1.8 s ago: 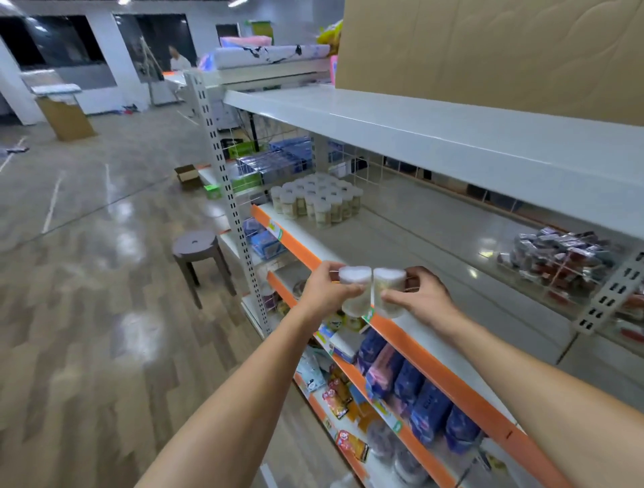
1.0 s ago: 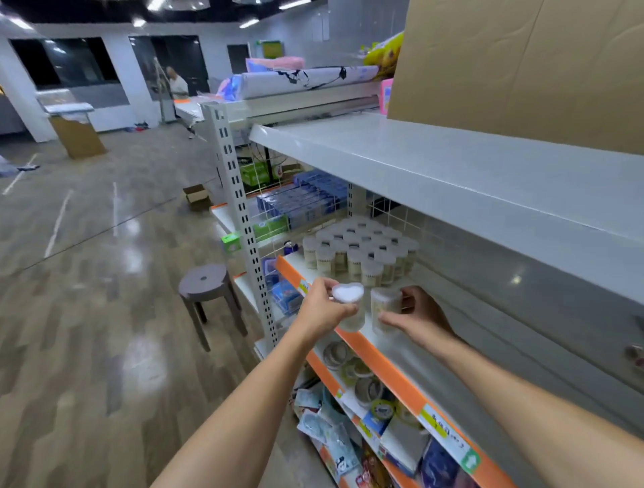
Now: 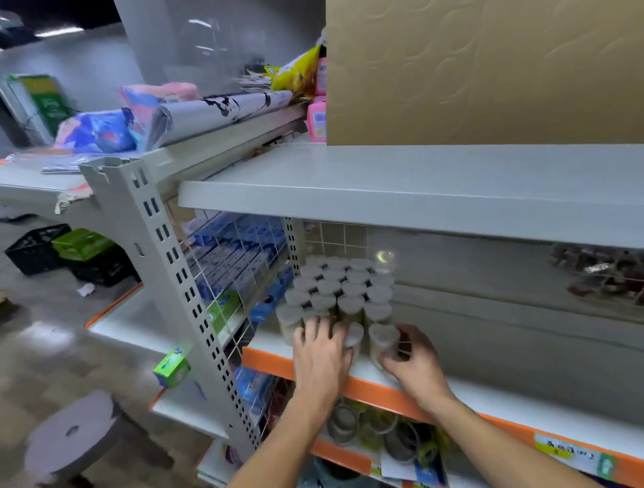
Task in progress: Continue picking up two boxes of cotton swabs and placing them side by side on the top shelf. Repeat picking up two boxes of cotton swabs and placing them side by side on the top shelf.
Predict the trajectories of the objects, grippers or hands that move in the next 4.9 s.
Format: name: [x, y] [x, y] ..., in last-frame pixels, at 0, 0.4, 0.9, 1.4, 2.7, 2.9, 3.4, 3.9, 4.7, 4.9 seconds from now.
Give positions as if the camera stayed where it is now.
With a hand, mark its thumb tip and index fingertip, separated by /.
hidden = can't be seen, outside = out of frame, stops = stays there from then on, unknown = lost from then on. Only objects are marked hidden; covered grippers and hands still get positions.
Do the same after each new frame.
heart-shaped cotton swab tub: [352, 340] [350, 333] [350, 326] hidden [357, 335] [357, 335] hidden hidden hidden hidden
heart-shaped cotton swab tub: [383, 344] [375, 338] [374, 334] [376, 338] [376, 338] [376, 338] hidden hidden hidden hidden
left hand: [351, 355]/[343, 331] [346, 350]/[338, 330] [345, 347]/[340, 325] [359, 342]/[356, 333] outside outside outside outside outside outside
right hand: [379, 356]/[391, 331] [368, 353]/[385, 332] [365, 351]/[385, 333] [397, 372]/[404, 342] outside outside outside outside outside outside

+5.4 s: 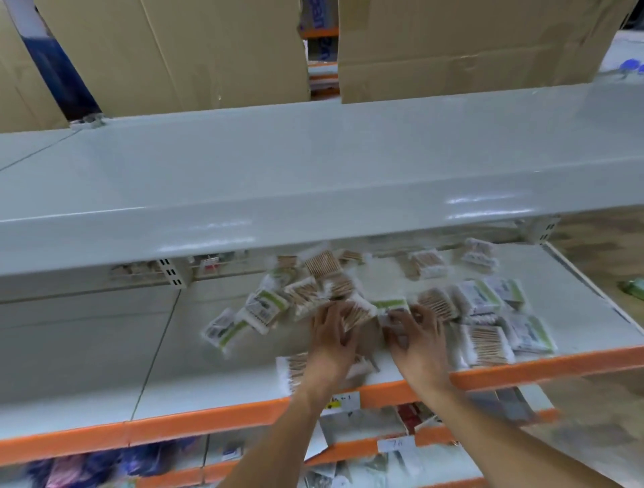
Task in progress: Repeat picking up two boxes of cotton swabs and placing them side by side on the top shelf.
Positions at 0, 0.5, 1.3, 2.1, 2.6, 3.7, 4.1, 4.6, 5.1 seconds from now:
green-label cotton swab pack: [354, 313] [341, 301] [339, 301] [351, 313] [315, 316] [97, 371] outside outside outside
green-label cotton swab pack: [392, 311] [394, 314] [396, 319] [394, 321] [363, 314] [160, 347] [56, 381] outside outside
left hand: [356, 327]/[351, 307] [324, 306]/[332, 309] [335, 308]/[326, 303] [348, 330]/[338, 312] [303, 320]/[293, 302] [84, 380]/[67, 365] outside outside outside
right hand: [389, 337]/[393, 320] [391, 325]/[407, 310] [387, 328]/[413, 301] [389, 335]/[400, 325] [360, 331]/[367, 316] [163, 363]/[169, 348] [62, 394]/[73, 376] outside outside

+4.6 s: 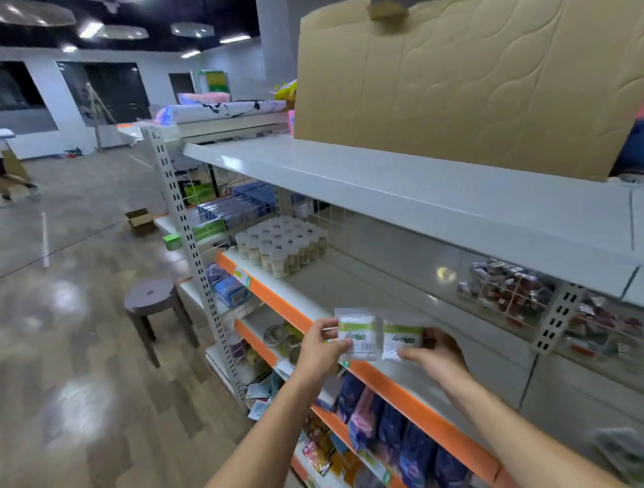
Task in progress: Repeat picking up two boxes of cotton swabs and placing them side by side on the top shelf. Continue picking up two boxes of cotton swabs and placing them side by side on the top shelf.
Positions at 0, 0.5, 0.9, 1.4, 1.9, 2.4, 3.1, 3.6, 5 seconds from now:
green-label cotton swab pack: [356, 334] [307, 283] [308, 255] [322, 242] [336, 243] [330, 240] [309, 235] [315, 243] [341, 251]
green-label cotton swab pack: [401, 340] [350, 294] [352, 269] [360, 261] [359, 258] [351, 254] stops
left hand: [350, 341]/[341, 322] [308, 290]/[301, 278] [311, 270]/[311, 262] [330, 257]/[331, 253] [340, 255]/[345, 246] [344, 252]/[343, 244] [328, 259]/[332, 251] [333, 272]/[341, 269] [554, 439]/[566, 436]
right hand: [397, 351]/[410, 338] [344, 304]/[356, 296] [347, 280]/[355, 274] [355, 270]/[365, 266] [355, 268]/[369, 264] [347, 260]/[357, 258] [338, 259]/[359, 257] [347, 282]/[361, 279] [552, 479]/[593, 479]

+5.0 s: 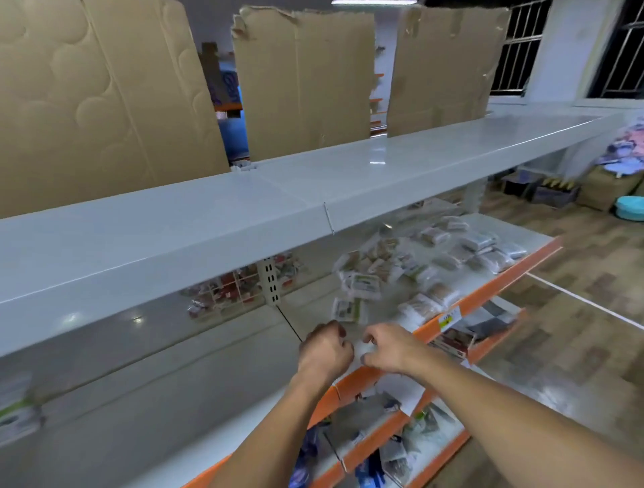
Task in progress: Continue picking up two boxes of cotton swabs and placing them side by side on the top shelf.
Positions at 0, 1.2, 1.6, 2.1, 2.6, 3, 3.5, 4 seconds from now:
green-label cotton swab pack: hidden [421, 263] [438, 261] [431, 265] [432, 267] [437, 266] [431, 251] [396, 269]
green-label cotton swab pack: hidden [462, 248] [462, 248] [458, 240] [465, 257] [465, 251] [459, 247] [429, 253]
left hand: [345, 337]/[343, 329] [417, 276]/[419, 268] [440, 267]/[431, 259] [428, 265]/[424, 262] [433, 274]/[419, 263] [428, 266]/[423, 260] [429, 259]/[423, 252] [395, 277]/[385, 274]
right hand: [361, 357]/[363, 335] [452, 269]/[452, 261] [459, 263]/[459, 248] [461, 238]/[454, 240] [459, 251]/[463, 251] [464, 253]/[466, 248] [457, 256]/[458, 255] [431, 264]/[430, 260]

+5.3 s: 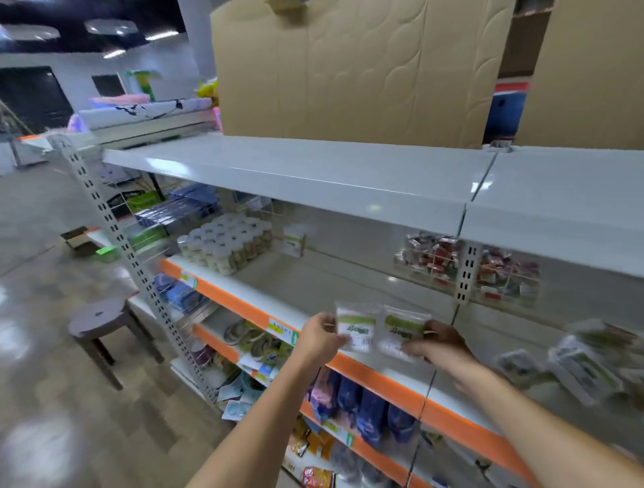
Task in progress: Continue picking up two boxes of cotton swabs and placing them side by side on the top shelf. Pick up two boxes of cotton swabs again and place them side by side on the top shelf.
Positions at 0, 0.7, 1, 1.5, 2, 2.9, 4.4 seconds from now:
green-label cotton swab pack: [355, 328] [274, 285] [268, 266] [269, 249] [270, 239] [260, 238] [270, 232]
green-label cotton swab pack: [401, 332] [312, 285] [307, 263] [300, 249] [271, 244] [258, 237] [265, 243]
left hand: [350, 336]/[341, 327] [271, 295]/[267, 289] [266, 276]/[263, 268] [268, 257]/[271, 252] [276, 252]/[281, 247] [263, 261]/[276, 246] [335, 304]/[348, 302]
right hand: [404, 350]/[411, 339] [316, 301]/[324, 290] [312, 280]/[321, 271] [309, 269]/[318, 263] [285, 265]/[293, 257] [278, 259]/[285, 251] [358, 343]/[380, 336]

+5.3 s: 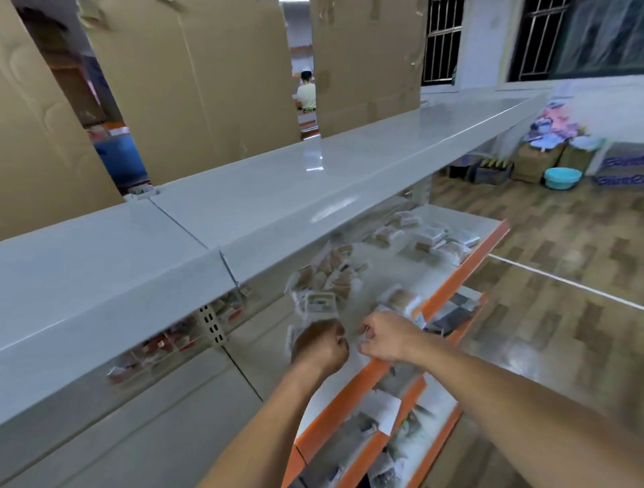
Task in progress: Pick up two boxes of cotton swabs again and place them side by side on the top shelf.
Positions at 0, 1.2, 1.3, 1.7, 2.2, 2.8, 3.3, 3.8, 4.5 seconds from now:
green-label cotton swab pack: hidden hidden hidden [345, 270] [351, 279] [362, 277] [346, 279] [311, 316] [211, 445]
green-label cotton swab pack: hidden [348, 265] [348, 265] [356, 265] [376, 272] [378, 272] [372, 260] [337, 283] [253, 384]
left hand: [339, 336]/[340, 333] [361, 289]/[340, 274] [356, 290]/[340, 276] [351, 273]/[342, 272] [360, 276]/[348, 284] [377, 287]/[367, 278] [351, 292]/[340, 288] [316, 325]/[298, 322] [214, 455]/[193, 460]
right hand: [358, 346]/[359, 332] [375, 278]/[357, 259] [373, 276]/[357, 258] [365, 269]/[356, 262] [376, 263]/[375, 269] [376, 268]/[376, 271] [372, 263]/[372, 261] [341, 289]/[340, 285] [257, 388]/[256, 377]

